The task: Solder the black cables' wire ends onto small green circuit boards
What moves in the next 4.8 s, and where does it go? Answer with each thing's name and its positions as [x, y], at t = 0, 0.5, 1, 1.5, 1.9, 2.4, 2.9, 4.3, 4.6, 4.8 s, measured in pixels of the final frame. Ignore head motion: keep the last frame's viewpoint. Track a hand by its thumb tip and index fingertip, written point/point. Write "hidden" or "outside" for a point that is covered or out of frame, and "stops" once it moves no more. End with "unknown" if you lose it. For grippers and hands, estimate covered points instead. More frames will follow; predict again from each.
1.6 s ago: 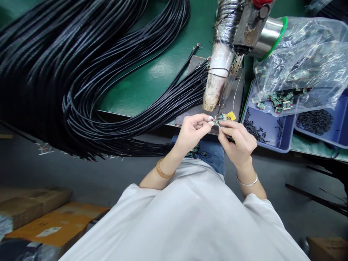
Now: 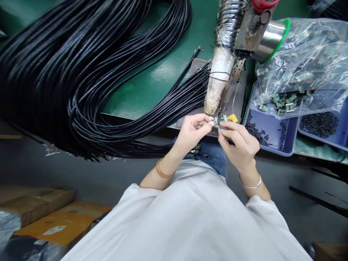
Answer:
small green circuit board: [221, 120] [221, 127] [222, 120] [223, 124] [220, 135] [219, 140] [221, 144] [220, 139] [219, 139] [221, 136]
black cable with stripped wire ends: [202, 124] [203, 130] [203, 125] [203, 130] [200, 132] [201, 141] [204, 146] [203, 144] stops
left hand: [217, 124]/[214, 128] [217, 130]/[215, 132] [216, 123]/[215, 128] [217, 129]/[217, 132] [214, 133]/[211, 132] [216, 144]/[215, 144] [218, 147]/[220, 147] [217, 144]/[215, 143] [217, 142]/[215, 142] [215, 141]/[213, 142]
right hand: [221, 132]/[218, 135] [228, 131]/[229, 131] [222, 129]/[221, 128] [228, 128]/[229, 128] [222, 138]/[227, 141] [220, 140]/[218, 140] [223, 144]/[221, 145] [224, 143]/[220, 138] [220, 146]/[214, 136] [222, 145]/[217, 138]

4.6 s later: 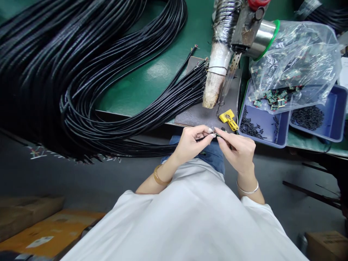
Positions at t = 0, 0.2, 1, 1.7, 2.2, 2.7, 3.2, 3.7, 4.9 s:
small green circuit board: [218, 133] [219, 130] [220, 134] [219, 136] [218, 137] [215, 133] [218, 134] [218, 132] [220, 117]
black cable with stripped wire ends: [202, 138] [200, 136] [204, 139] [204, 140] [203, 140] [201, 138] [201, 140] [202, 134] [203, 119]
left hand: [216, 136]/[214, 136] [215, 134]/[212, 136] [217, 139]/[216, 140] [216, 141]/[217, 141] [215, 141]/[214, 143] [216, 136]/[210, 138] [216, 137]/[214, 137] [216, 135]/[213, 138] [216, 121]/[213, 123]
right hand: [219, 140]/[213, 130] [221, 138]/[216, 132] [220, 133]/[220, 135] [220, 137]/[219, 138] [220, 137]/[219, 140] [214, 135]/[215, 138] [223, 131]/[220, 128] [223, 129]/[219, 125] [226, 125]/[227, 124]

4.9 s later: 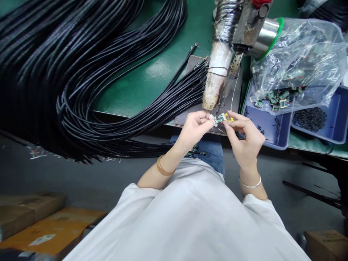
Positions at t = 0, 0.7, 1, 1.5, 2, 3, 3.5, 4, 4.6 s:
small green circuit board: [220, 119] [220, 120] [220, 118] [221, 116] [221, 117] [221, 124] [218, 135] [215, 132] [216, 128]
black cable with stripped wire ends: [202, 121] [203, 122] [202, 120] [202, 118] [202, 120] [204, 126] [202, 134] [199, 135] [200, 131]
left hand: [216, 123]/[213, 124] [216, 123]/[213, 125] [217, 121]/[214, 123] [218, 119]/[213, 123] [218, 121]/[214, 123] [217, 128]/[214, 129] [216, 139]/[210, 138] [211, 136]/[208, 135] [212, 131]/[210, 132]
right hand: [227, 127]/[227, 126] [234, 129]/[234, 130] [225, 127]/[225, 126] [226, 127]/[227, 129] [226, 125]/[225, 126] [227, 127]/[226, 127] [222, 138]/[218, 136] [246, 135]/[247, 134] [220, 133]/[221, 135]

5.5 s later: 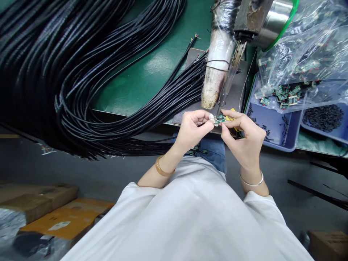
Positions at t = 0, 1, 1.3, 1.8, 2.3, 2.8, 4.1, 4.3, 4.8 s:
small green circuit board: [220, 120] [221, 119] [221, 119] [221, 128] [225, 135] [217, 135] [219, 126] [220, 122] [219, 122]
black cable with stripped wire ends: [202, 122] [202, 121] [202, 121] [203, 131] [199, 138] [201, 140] [200, 131] [200, 127] [199, 127]
left hand: [215, 122]/[215, 124] [216, 121]/[215, 123] [215, 122]/[215, 124] [218, 132]/[215, 133] [218, 138]/[211, 136] [218, 141]/[212, 140] [214, 127]/[216, 128] [215, 123]/[217, 125] [211, 122]/[210, 121]
right hand: [224, 126]/[224, 130] [225, 125]/[223, 129] [227, 127]/[224, 132] [225, 127]/[227, 129] [234, 137]/[232, 132] [220, 139]/[214, 132] [224, 131]/[225, 133] [224, 127]/[224, 130] [222, 127]/[223, 129]

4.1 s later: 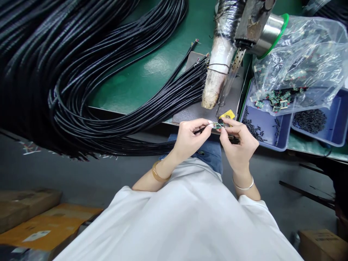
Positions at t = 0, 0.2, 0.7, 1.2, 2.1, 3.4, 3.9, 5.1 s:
small green circuit board: [218, 126] [219, 122] [218, 122] [218, 124] [220, 120] [220, 119] [219, 123] [216, 132]
black cable with stripped wire ends: [200, 130] [200, 127] [199, 127] [198, 129] [200, 125] [200, 124] [201, 126] [197, 134]
left hand: [213, 127]/[215, 128] [214, 122]/[216, 125] [210, 121]/[209, 121] [210, 125]/[209, 124] [211, 120]/[210, 122] [211, 122]/[212, 122] [210, 125]/[210, 124] [211, 132]/[210, 134]
right hand: [222, 130]/[223, 133] [223, 127]/[223, 130] [221, 127]/[222, 129] [222, 128]/[223, 130] [222, 125]/[222, 128] [221, 124]/[221, 127] [221, 128]/[221, 131] [236, 138]/[234, 132]

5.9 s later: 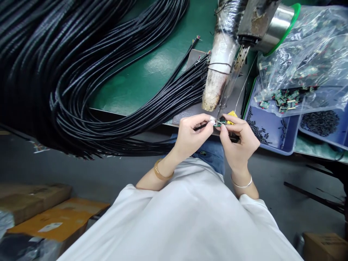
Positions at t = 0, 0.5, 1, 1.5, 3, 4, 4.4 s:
small green circuit board: [220, 123] [221, 124] [223, 135] [224, 179] [224, 133] [218, 128] [220, 120]
black cable with stripped wire ends: [201, 127] [200, 127] [202, 137] [200, 167] [203, 140] [199, 129] [201, 127]
left hand: [213, 123]/[216, 126] [213, 123]/[215, 126] [215, 138]/[215, 137] [213, 179]/[210, 181] [212, 140]/[211, 144] [216, 129]/[212, 132] [215, 123]/[213, 123]
right hand: [222, 128]/[223, 129] [221, 130]/[221, 134] [287, 134]/[283, 125] [272, 134]/[272, 132] [218, 137]/[219, 144] [222, 136]/[220, 141] [222, 128]/[222, 132]

